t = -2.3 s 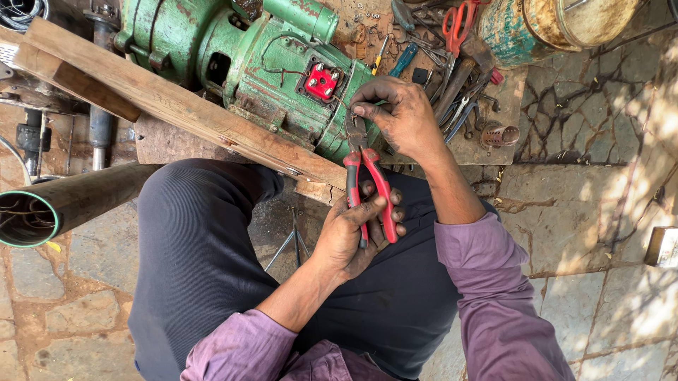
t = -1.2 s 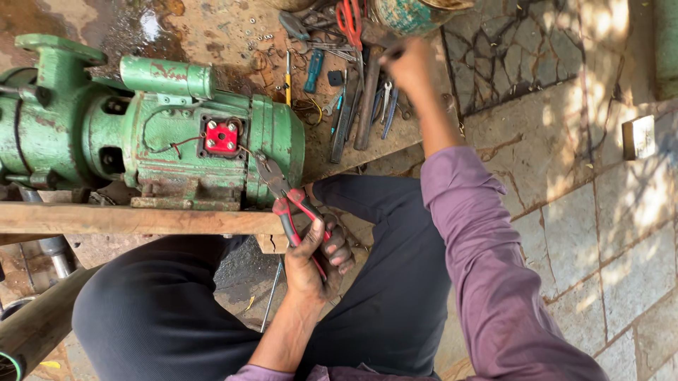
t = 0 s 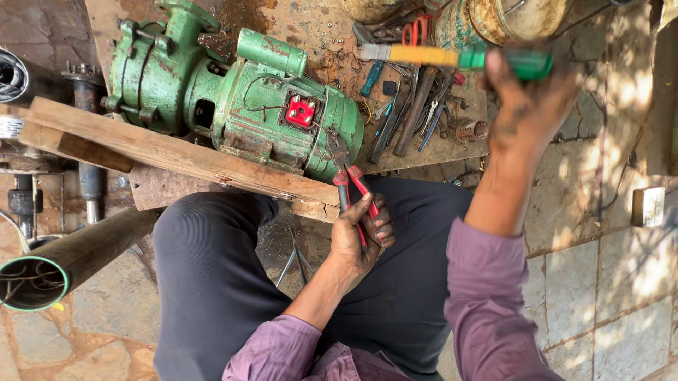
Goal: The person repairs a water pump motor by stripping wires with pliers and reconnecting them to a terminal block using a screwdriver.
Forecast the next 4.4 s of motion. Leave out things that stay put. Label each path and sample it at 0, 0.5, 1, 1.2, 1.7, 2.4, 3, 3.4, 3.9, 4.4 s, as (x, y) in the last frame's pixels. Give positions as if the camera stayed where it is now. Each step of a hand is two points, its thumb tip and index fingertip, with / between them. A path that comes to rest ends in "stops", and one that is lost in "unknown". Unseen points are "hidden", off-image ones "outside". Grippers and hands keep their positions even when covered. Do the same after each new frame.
screwdriver with green handle and yellow shaft: (458, 58) (392, 211) (382, 242) (376, 237) (380, 172) (381, 183) (379, 193) (376, 188) (385, 184) (414, 72)
left hand: (365, 192)/(375, 207) (373, 196)/(378, 185) (375, 198)/(374, 199) (374, 198)/(372, 198) (375, 194)/(370, 200) (372, 199)/(371, 203) (368, 205)/(371, 208) (372, 200)/(373, 206) (367, 195)/(373, 202) (372, 193)/(379, 202)
right hand: (492, 65)/(507, 64) (415, 241)/(394, 234) (398, 269)/(383, 280) (430, 270)/(423, 266) (404, 111)/(398, 98) (400, 137)/(387, 105) (405, 150)/(393, 104) (401, 114)/(386, 116) (419, 112)/(400, 120) (519, 21)/(482, 7)

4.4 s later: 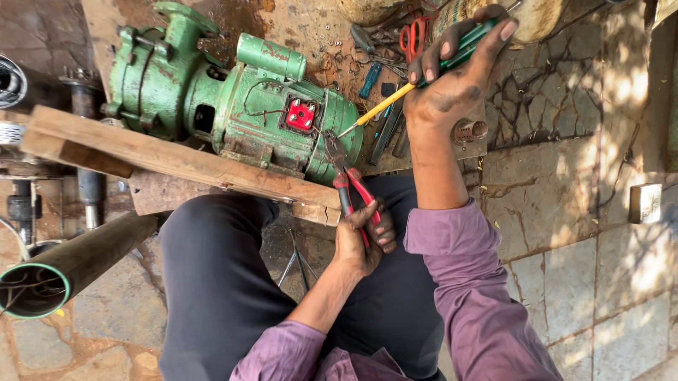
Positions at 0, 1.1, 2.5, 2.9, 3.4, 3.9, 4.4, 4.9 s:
screwdriver with green handle and yellow shaft: (413, 85) (398, 77) (415, 162) (403, 175) (400, 179) (400, 178) (401, 173) (394, 171)
left hand: (372, 201)/(379, 210) (378, 218)/(376, 210) (371, 226)/(371, 212) stops
right hand: (516, 38)/(480, 23) (467, 12)/(457, 12) (472, 170)/(467, 162) (419, 191)/(410, 167) (411, 195)/(411, 176) (409, 195)/(408, 178) (411, 190)/(410, 176) (409, 187)/(404, 177)

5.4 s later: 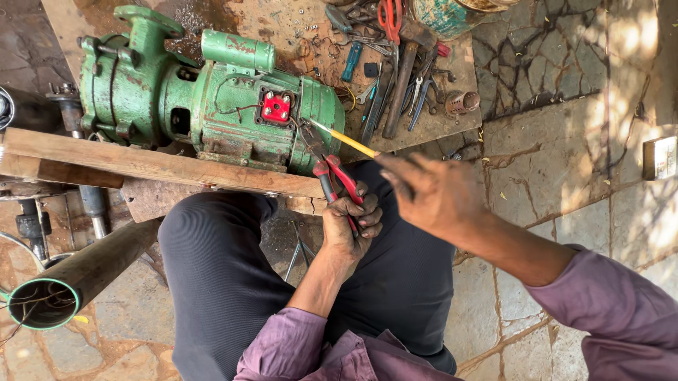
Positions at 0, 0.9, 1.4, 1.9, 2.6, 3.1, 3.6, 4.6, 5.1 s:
red-handled pliers: (328, 169) (337, 166) (336, 168) (336, 169) (331, 174) (328, 184) (345, 172) (358, 213) (304, 177)
screwdriver with green handle and yellow shaft: (369, 152) (388, 144) (390, 142) (385, 137) (386, 141) (375, 85) hidden hidden hidden
thin motor lead wire: (297, 123) (307, 116) (306, 118) (306, 118) (301, 125) (295, 138) (306, 123) (312, 114) (311, 118)
left hand: (360, 211)/(358, 197) (362, 209)/(363, 197) (362, 211)/(363, 197) (362, 212)/(362, 199) (358, 214)/(359, 201) (353, 220)/(372, 202) (372, 209)/(385, 190) (371, 267)/(381, 240) (300, 233)/(328, 199)
right hand: (382, 172)/(375, 152) (400, 159)/(396, 142) (401, 162)/(399, 143) (399, 154)/(397, 143) (402, 145)/(399, 131) (378, 94)/(386, 84) (324, 132)/(321, 119) (325, 107)/(318, 107) (327, 110)/(320, 110)

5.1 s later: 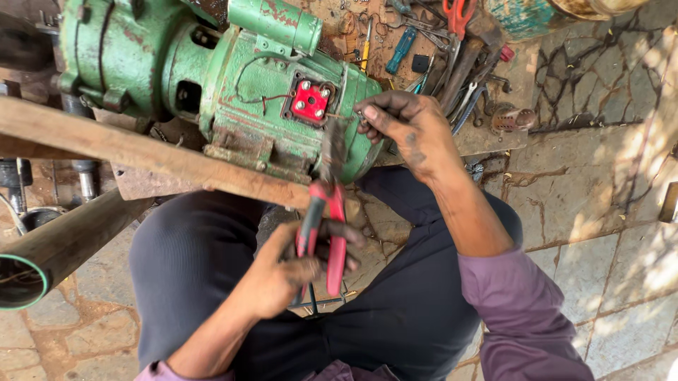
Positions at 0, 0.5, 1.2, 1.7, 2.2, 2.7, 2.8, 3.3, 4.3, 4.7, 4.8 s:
red-handled pliers: (327, 201) (279, 202) (270, 133) (271, 133) (271, 133) (270, 134) (270, 134) (272, 135) (265, 143) (270, 132) (266, 135)
left hand: (312, 275)/(353, 234) (243, 241)/(247, 190) (229, 153)/(224, 120) (227, 156)/(227, 123) (229, 158)/(228, 124) (227, 159)/(225, 127) (228, 160)/(226, 126) (230, 165)/(230, 127) (207, 172)/(202, 166) (220, 143)/(205, 137) (216, 145)/(204, 140)
right hand: (369, 112)/(359, 108) (362, 115)/(354, 112) (357, 120)/(353, 118) (358, 121)/(353, 119) (358, 121)/(352, 119) (359, 120)/(353, 118) (358, 120)/(353, 119) (357, 121)/(354, 119) (345, 126)/(344, 112) (352, 119)/(346, 115) (350, 118)/(343, 115)

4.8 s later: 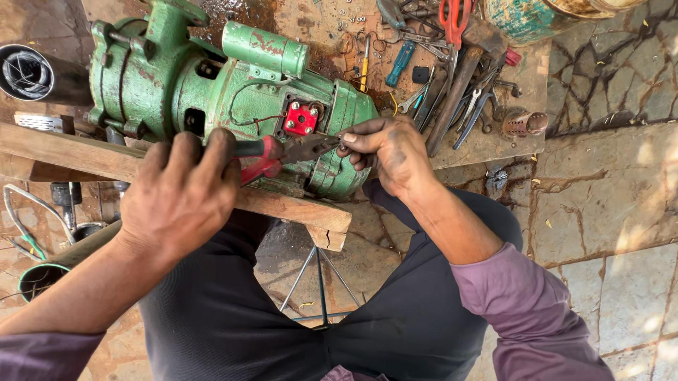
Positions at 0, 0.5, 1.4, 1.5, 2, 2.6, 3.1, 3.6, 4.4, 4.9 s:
red-handled pliers: (265, 157) (264, 159) (266, 165) (264, 167) (268, 168) (268, 175) (269, 178) (269, 186) (272, 188) (273, 190)
thin motor lead wire: (338, 141) (338, 140) (337, 140) (334, 142) (337, 142) (337, 150) (334, 150) (330, 151) (335, 153) (335, 155)
left hand: (220, 167)/(209, 163) (219, 185)/(218, 177) (225, 196)/(224, 184) (225, 198)/(226, 184) (235, 202)/(230, 185) (226, 206)/(230, 186) (227, 205)/(229, 187) (226, 213)/(227, 189) (226, 208)/(228, 188) (223, 203)/(229, 186)
right hand: (348, 136)/(342, 133) (353, 149)/(340, 129) (347, 147)/(344, 136) (347, 148)/(345, 136) (346, 159)/(339, 137) (343, 163)/(342, 136) (356, 152)/(355, 162) (340, 145)/(355, 168) (353, 170)/(348, 150) (358, 175)/(352, 160)

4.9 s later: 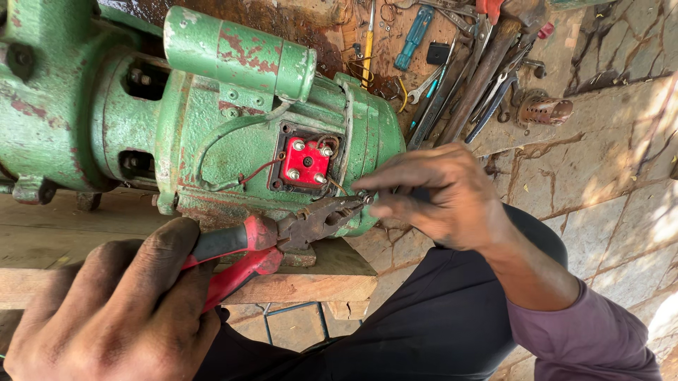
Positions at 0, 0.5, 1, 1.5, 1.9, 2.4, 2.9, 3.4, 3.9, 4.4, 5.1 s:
red-handled pliers: (260, 247) (257, 247) (256, 223) (324, 312) (331, 278) (334, 269) (354, 256) (342, 251) (349, 241) (354, 244) (352, 235)
thin motor lead wire: (343, 189) (345, 194) (354, 185) (345, 171) (351, 175) (355, 174) (356, 168) (348, 176) (351, 176) (354, 176) (351, 171)
left hand: (188, 282)/(192, 259) (196, 297)/(200, 259) (184, 282)/(187, 236) outside/(338, 354) (338, 370)/(360, 300) (334, 376)/(358, 291) (346, 359)/(365, 265) (344, 346)/(362, 260) (348, 331)/(372, 267) (358, 326)/(375, 289) (352, 322)/(374, 259)
right hand: (375, 212)/(364, 191) (377, 210)/(372, 186) (377, 195)/(372, 173) (373, 181)/(372, 160) (378, 186)/(378, 171) (379, 179)/(378, 164) (380, 173)/(381, 155) (369, 182)/(371, 166) (374, 182)/(379, 164) (380, 183)/(377, 172) (376, 173)/(380, 156)

